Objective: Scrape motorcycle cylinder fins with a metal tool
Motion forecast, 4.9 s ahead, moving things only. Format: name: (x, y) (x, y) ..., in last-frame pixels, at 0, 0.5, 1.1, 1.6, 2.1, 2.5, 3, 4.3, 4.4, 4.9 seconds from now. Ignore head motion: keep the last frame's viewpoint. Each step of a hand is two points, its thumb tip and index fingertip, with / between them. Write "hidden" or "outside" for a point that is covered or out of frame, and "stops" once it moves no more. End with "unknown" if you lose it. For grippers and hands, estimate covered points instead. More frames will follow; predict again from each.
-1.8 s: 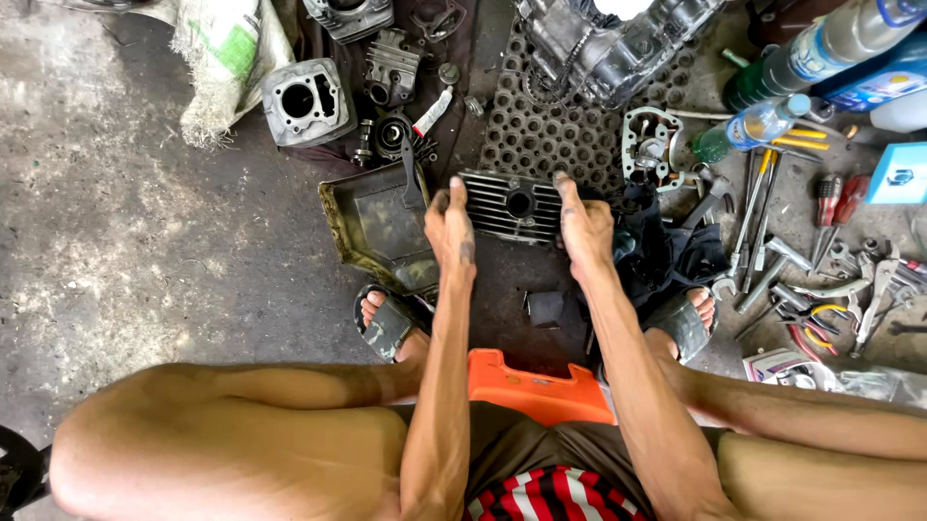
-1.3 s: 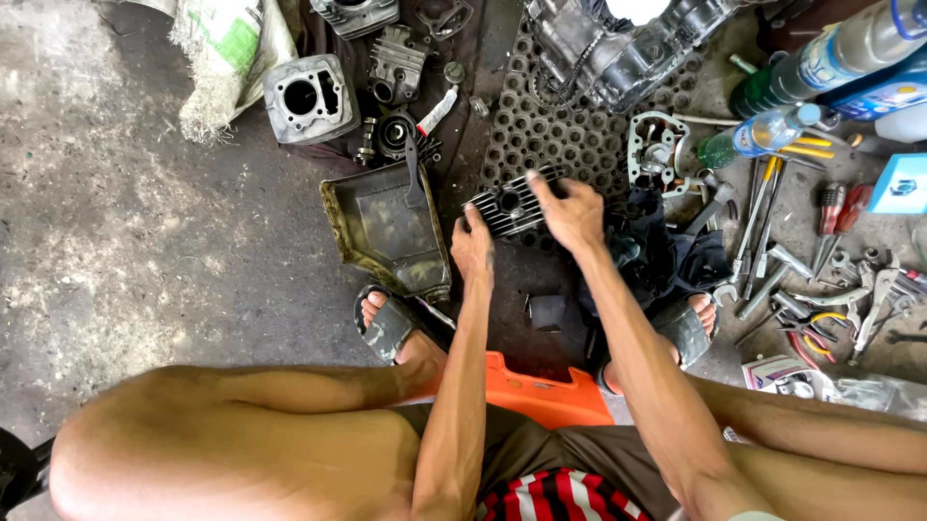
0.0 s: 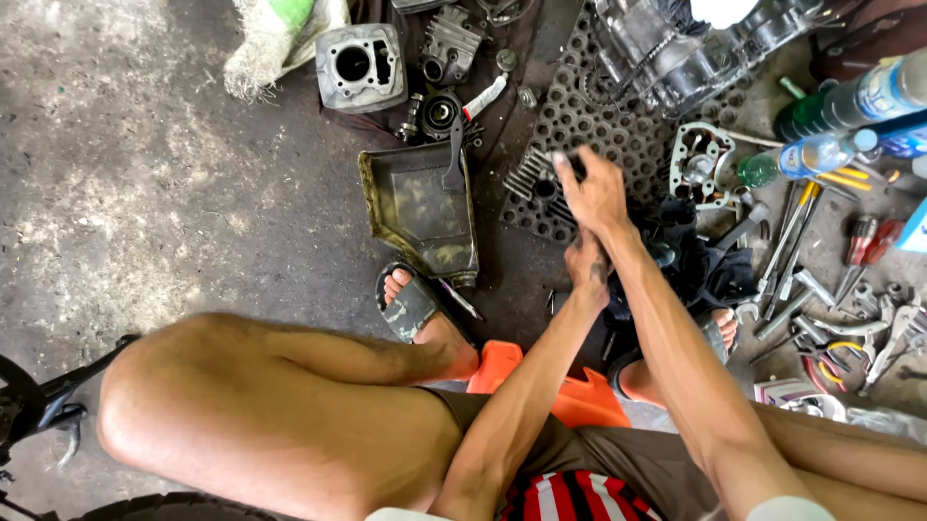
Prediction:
finned motorcycle cylinder head: (550, 188) (529, 167) (575, 189) (607, 186) (618, 179) (634, 196) (652, 195) (699, 210) (690, 213) (816, 289)
black rag: (688, 275) (688, 275) (688, 275) (688, 275) (688, 275) (697, 312) (723, 318) (672, 304) stops
left hand: (587, 218)/(604, 231) (581, 241)/(583, 248) (523, 183)/(523, 165) (578, 189)/(571, 144) (583, 181)/(593, 139) (609, 155)/(591, 156) (626, 143)/(616, 155) (697, 181)/(686, 185) (697, 186)/(684, 189) (827, 231)/(819, 204)
right hand: (551, 160)/(563, 167) (507, 118)/(547, 142) (576, 163)/(579, 150) (653, 166)/(639, 159) (627, 256)/(649, 235) (662, 289)/(682, 282) (740, 346)/(751, 347) (866, 368)/(867, 355) (926, 406)/(926, 386) outside

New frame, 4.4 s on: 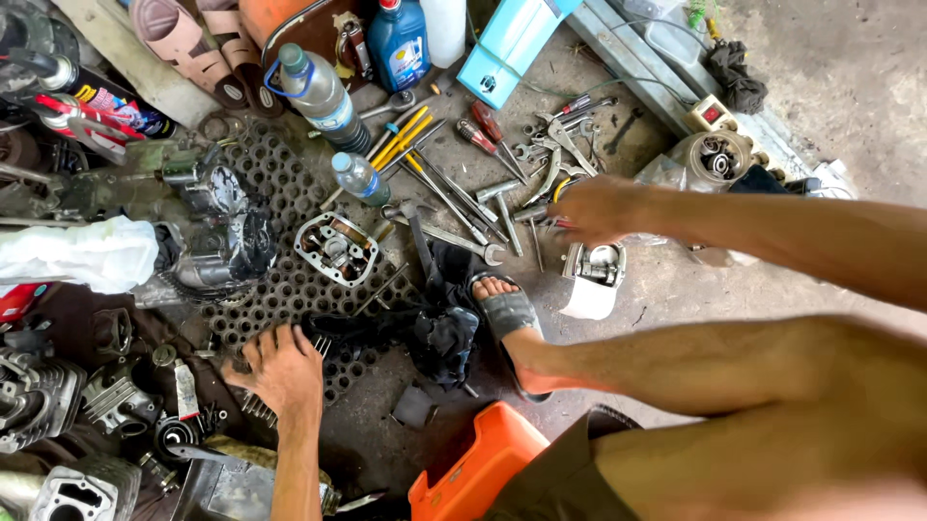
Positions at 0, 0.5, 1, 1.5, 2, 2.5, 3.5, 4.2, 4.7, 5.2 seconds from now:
finned motorcycle cylinder head: (287, 369) (406, 298) (406, 298) (406, 298) (406, 298) (406, 298) (328, 372) (238, 425) (192, 459) (183, 459)
clear plastic box of small items: hidden outside outside (664, 10) outside (654, 1) hidden hidden hidden hidden
left hand: (288, 326)/(287, 335) (379, 243)/(356, 236) (485, 174)/(464, 169) (488, 175)/(476, 170) (493, 179)/(481, 177) (540, 170)/(529, 164) (404, 376)/(320, 355) (243, 385)/(254, 376) (182, 392)/(214, 374) (181, 401)/(206, 392)
right hand: (562, 243)/(555, 224) (636, 49)/(647, 41) outside (619, 86)/(613, 93) (627, 46)/(631, 42) (605, 185)/(613, 171) (396, 323)/(400, 314) (269, 368)/(266, 363) (275, 351)/(281, 348) (268, 355)/(265, 352)

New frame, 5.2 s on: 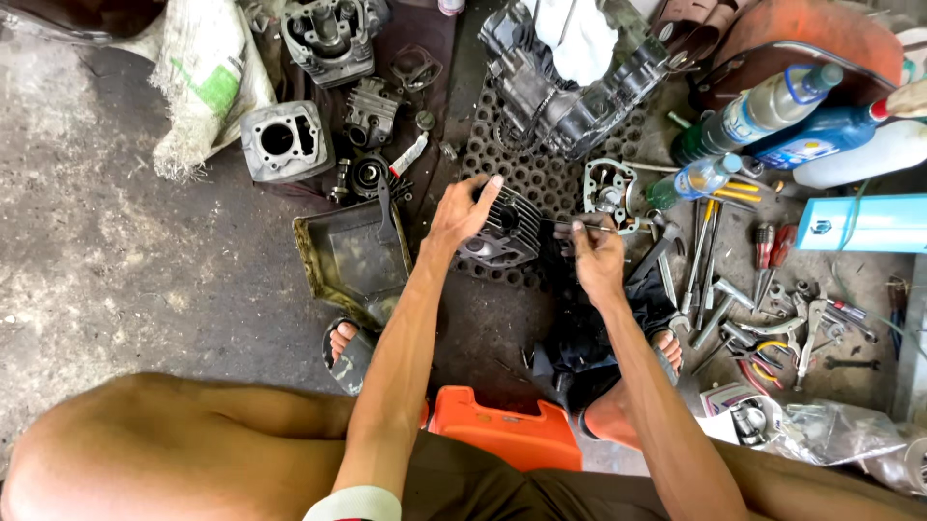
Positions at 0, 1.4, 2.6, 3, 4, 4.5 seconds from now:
finned motorcycle cylinder head: (503, 227) (470, 228) (461, 230) (468, 239) (522, 235) (532, 232)
thin metal scraping tool: (585, 227) (533, 217) (527, 218) (525, 233) (571, 246) (572, 248)
left hand: (500, 184)/(496, 194) (497, 189)/(493, 190) (489, 187)/(488, 190) (490, 201)/(491, 201) (545, 207)/(527, 204) (547, 206)/(529, 205)
right hand: (576, 226)/(570, 220) (534, 218)/(529, 218) (535, 226)/(530, 226) (533, 244)/(529, 244) (568, 257)/(566, 260) (571, 256)/(569, 258)

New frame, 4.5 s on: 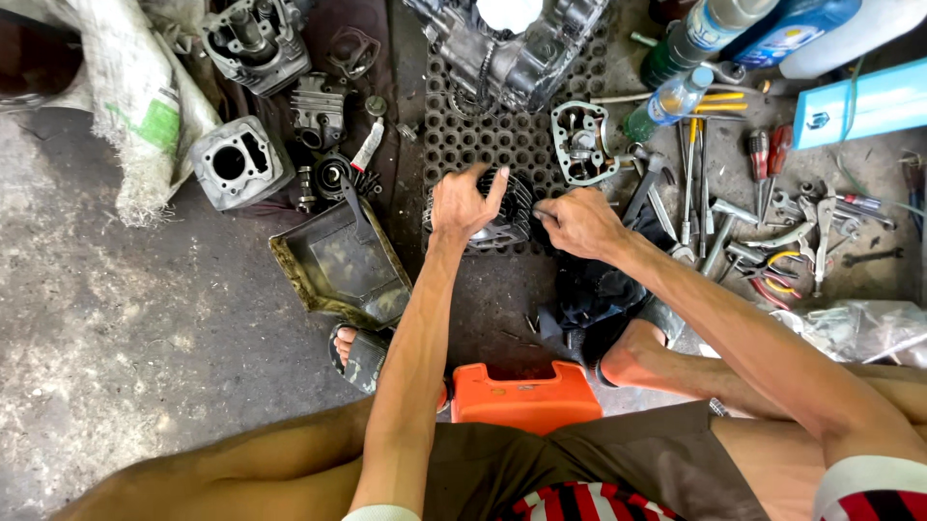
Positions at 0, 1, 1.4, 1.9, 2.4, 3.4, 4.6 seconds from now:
finned motorcycle cylinder head: (488, 210) (463, 204) (443, 199) (435, 214) stops
thin metal scraping tool: (542, 213) (501, 203) (477, 201) (462, 195) (464, 204) (459, 209) (444, 192)
left hand: (506, 175)/(490, 176) (446, 157)/(450, 161) (421, 158)/(431, 166) (420, 170)/(425, 172) (396, 168)/(408, 191) (390, 168)/(405, 191) (399, 156)/(405, 187)
right hand: (542, 221)/(542, 223) (500, 210)/(500, 212) (480, 205)/(472, 206) (448, 194)/(443, 196) (451, 208)/(439, 211) (447, 213)/(434, 211) (434, 201)/(426, 209)

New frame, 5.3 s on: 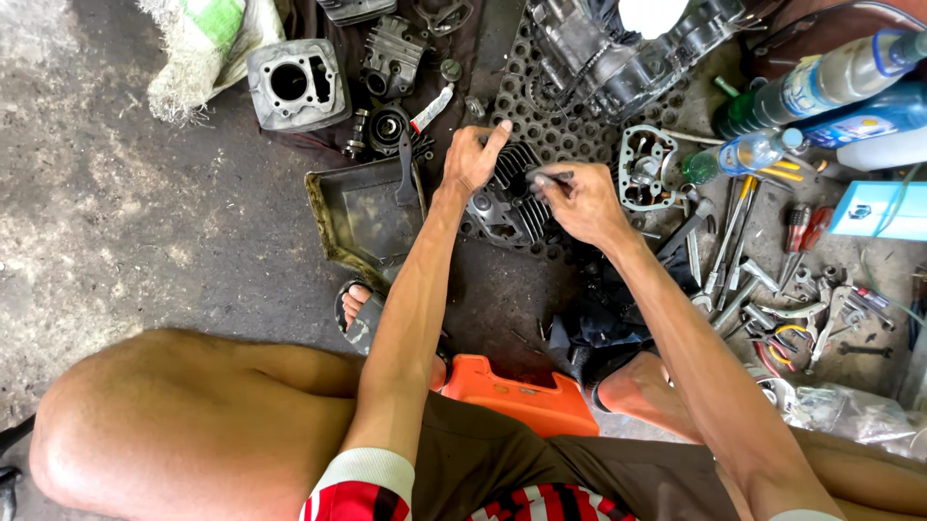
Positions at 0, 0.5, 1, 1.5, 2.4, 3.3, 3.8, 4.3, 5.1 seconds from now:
finned motorcycle cylinder head: (510, 194) (509, 193) (511, 189) (511, 190) (512, 191) (502, 185) (461, 217) (444, 216) (472, 201)
thin metal scraping tool: (550, 177) (547, 180) (560, 170) (561, 187) (560, 183) (537, 169) (472, 227) (463, 225) (485, 198)
left hand: (509, 125)/(491, 161) (509, 125)/(487, 160) (507, 120)/(485, 157) (502, 121)/(485, 159) (500, 125)/(484, 161) (478, 123)/(491, 145) (427, 185)/(432, 193) (399, 177)/(421, 187) (479, 240)/(447, 202)
right hand: (540, 181)/(529, 178) (537, 190)/(529, 188) (544, 175)/(535, 169) (540, 186)/(539, 184) (545, 188)/(555, 190) (529, 172)/(538, 177) (478, 234)/(481, 226) (461, 235)/(468, 234) (484, 204)/(489, 204)

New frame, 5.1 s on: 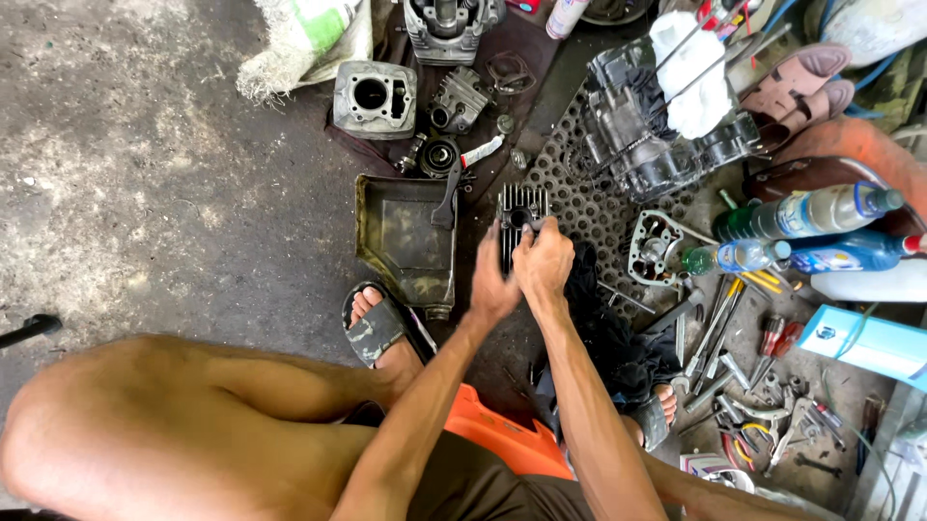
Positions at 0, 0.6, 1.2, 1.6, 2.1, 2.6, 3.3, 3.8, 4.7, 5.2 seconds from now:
finned motorcycle cylinder head: (521, 224) (561, 209) (572, 221) (581, 220) (591, 230) (600, 232) (555, 203) (574, 211) (581, 212) (593, 220)
thin metal scraping tool: (532, 226) (594, 211) (598, 213) (606, 216) (612, 222) (635, 223) (594, 237) (597, 226) (605, 228) (607, 240)
left hand: (522, 258)/(499, 220) (533, 245)/(544, 193) (571, 254)/(561, 204) (573, 253)/(566, 200) (570, 261)/(592, 201) (579, 263)/(598, 206) (554, 235)/(526, 202) (580, 249)/(553, 211) (590, 244)/(559, 210) (580, 244)/(568, 210)
right hand: (530, 230)/(533, 232) (587, 218)/(593, 217) (604, 218)/(602, 221) (601, 228)/(606, 227) (632, 230)/(630, 235) (642, 240)/(641, 237) (594, 235)/(591, 231) (595, 227)/(592, 224) (595, 227)/(591, 223) (610, 241)/(606, 235)

